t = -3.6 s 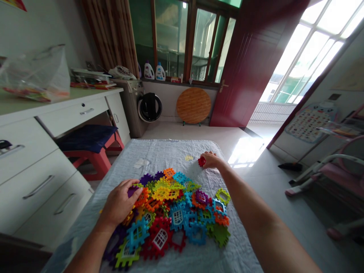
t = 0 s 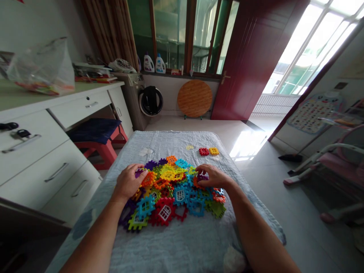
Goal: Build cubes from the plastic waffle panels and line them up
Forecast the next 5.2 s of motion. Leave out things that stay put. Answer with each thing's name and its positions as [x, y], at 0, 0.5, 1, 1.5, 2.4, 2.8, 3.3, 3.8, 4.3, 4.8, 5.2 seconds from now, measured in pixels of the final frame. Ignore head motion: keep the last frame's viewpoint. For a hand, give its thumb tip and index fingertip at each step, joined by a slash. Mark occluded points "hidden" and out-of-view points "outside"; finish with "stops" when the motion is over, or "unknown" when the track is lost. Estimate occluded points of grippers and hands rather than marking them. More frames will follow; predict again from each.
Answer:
purple waffle panel: [202, 178] [206, 172] stops
yellow waffle panel: hidden hidden hidden [175, 173] [186, 168] [178, 172] [194, 157] [193, 164] stops
left hand: [146, 171]/[144, 168] [144, 171]/[142, 169] [145, 172]/[144, 170] [147, 171]/[145, 170] [147, 171]/[146, 170] [147, 172]/[145, 170] [147, 171]/[146, 170] [145, 171]/[143, 168] [145, 171]/[143, 169] [160, 163]/[160, 157] [167, 165]/[168, 162]
right hand: [200, 184]/[196, 173] [207, 165]/[204, 160] [191, 178]/[188, 172] [183, 172]/[182, 171] [192, 166]/[190, 163] [177, 175]/[176, 172] [198, 152]/[196, 152] [192, 164]/[195, 161] [193, 170]/[193, 161] stops

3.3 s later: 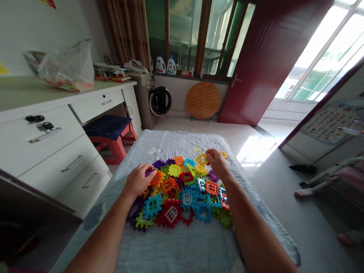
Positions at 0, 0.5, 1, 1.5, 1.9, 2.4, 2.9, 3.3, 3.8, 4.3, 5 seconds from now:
yellow waffle panel: [202, 159] [201, 167] [200, 167] [202, 167] [201, 167] [201, 168] [230, 146] [223, 153] stops
left hand: [155, 170]/[154, 169] [153, 169]/[152, 167] [154, 170]/[151, 168] [168, 163]/[167, 156] [174, 166]/[176, 163] [174, 168]/[174, 169] [190, 167]/[192, 160] [190, 173]/[192, 168] [190, 175]/[192, 169] [190, 175]/[192, 169] [189, 178]/[193, 170]
right hand: [207, 155]/[204, 155] [200, 167]/[202, 164] [200, 172]/[201, 164] [199, 172]/[201, 166] [200, 173]/[200, 165] [201, 173]/[201, 166] [228, 152]/[227, 144] [223, 160]/[220, 151] [223, 159]/[220, 150] [222, 160]/[217, 151] [220, 157]/[216, 146]

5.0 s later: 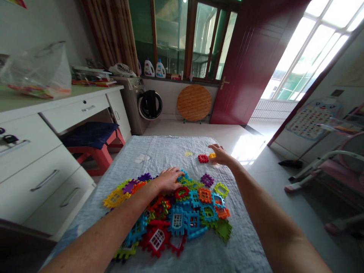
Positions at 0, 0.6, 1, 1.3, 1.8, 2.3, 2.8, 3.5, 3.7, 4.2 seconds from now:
light blue waffle panel: [184, 177] [184, 179] [190, 174] [190, 177] [193, 176] [193, 176] [190, 177] [189, 164] [190, 162] [189, 157]
left hand: [180, 186]/[184, 177] [148, 183]/[150, 177] [135, 185]/[136, 181] stops
right hand: [211, 161]/[207, 149] [190, 173]/[185, 170] [198, 170]/[194, 168] [198, 175]/[194, 173] [201, 177]/[195, 170] [197, 181]/[191, 171] [192, 182]/[187, 170] [192, 170]/[187, 156] [191, 169]/[188, 156] [193, 163]/[187, 151]

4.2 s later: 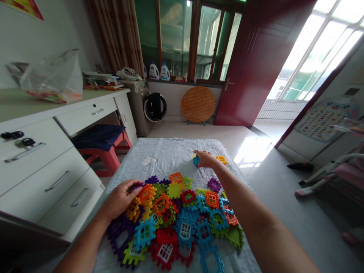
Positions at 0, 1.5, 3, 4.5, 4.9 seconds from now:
orange waffle panel with window: [176, 178] [178, 178] [200, 178] [178, 178] [189, 176]
right hand: [199, 166]/[193, 153] [183, 179]/[177, 177] [198, 185]/[198, 175] [179, 186]/[174, 169] [189, 182]/[186, 167]

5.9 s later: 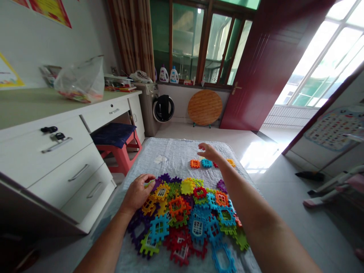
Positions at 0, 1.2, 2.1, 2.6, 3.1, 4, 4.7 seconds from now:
yellow waffle panel with window: [162, 192] [161, 193] [205, 178] [197, 189] [200, 178] [206, 179] [206, 178]
left hand: [154, 181]/[155, 180] [152, 180]/[155, 182] [145, 191]/[146, 188] [152, 186]/[154, 183] stops
right hand: [198, 156]/[197, 149] [162, 206]/[158, 192] [209, 176]/[206, 171] [197, 183]/[187, 177] [200, 176]/[198, 177] [212, 184]/[202, 171] [210, 184]/[200, 172]

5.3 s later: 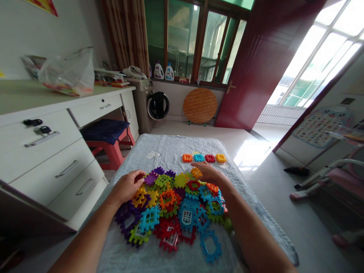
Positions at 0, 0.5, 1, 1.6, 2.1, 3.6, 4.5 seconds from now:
purple waffle panel: [214, 179] [214, 179] [214, 179] [214, 179] [214, 179] [208, 175] [206, 176]
yellow waffle panel with window: [196, 173] [195, 173] [221, 155] [220, 157] [219, 157] [222, 157] [222, 157]
right hand: [201, 178]/[190, 166] [199, 178]/[192, 173] [220, 160]/[217, 151] [220, 165]/[216, 152] [220, 164]/[216, 156] [211, 178]/[205, 170] [208, 175]/[207, 171]

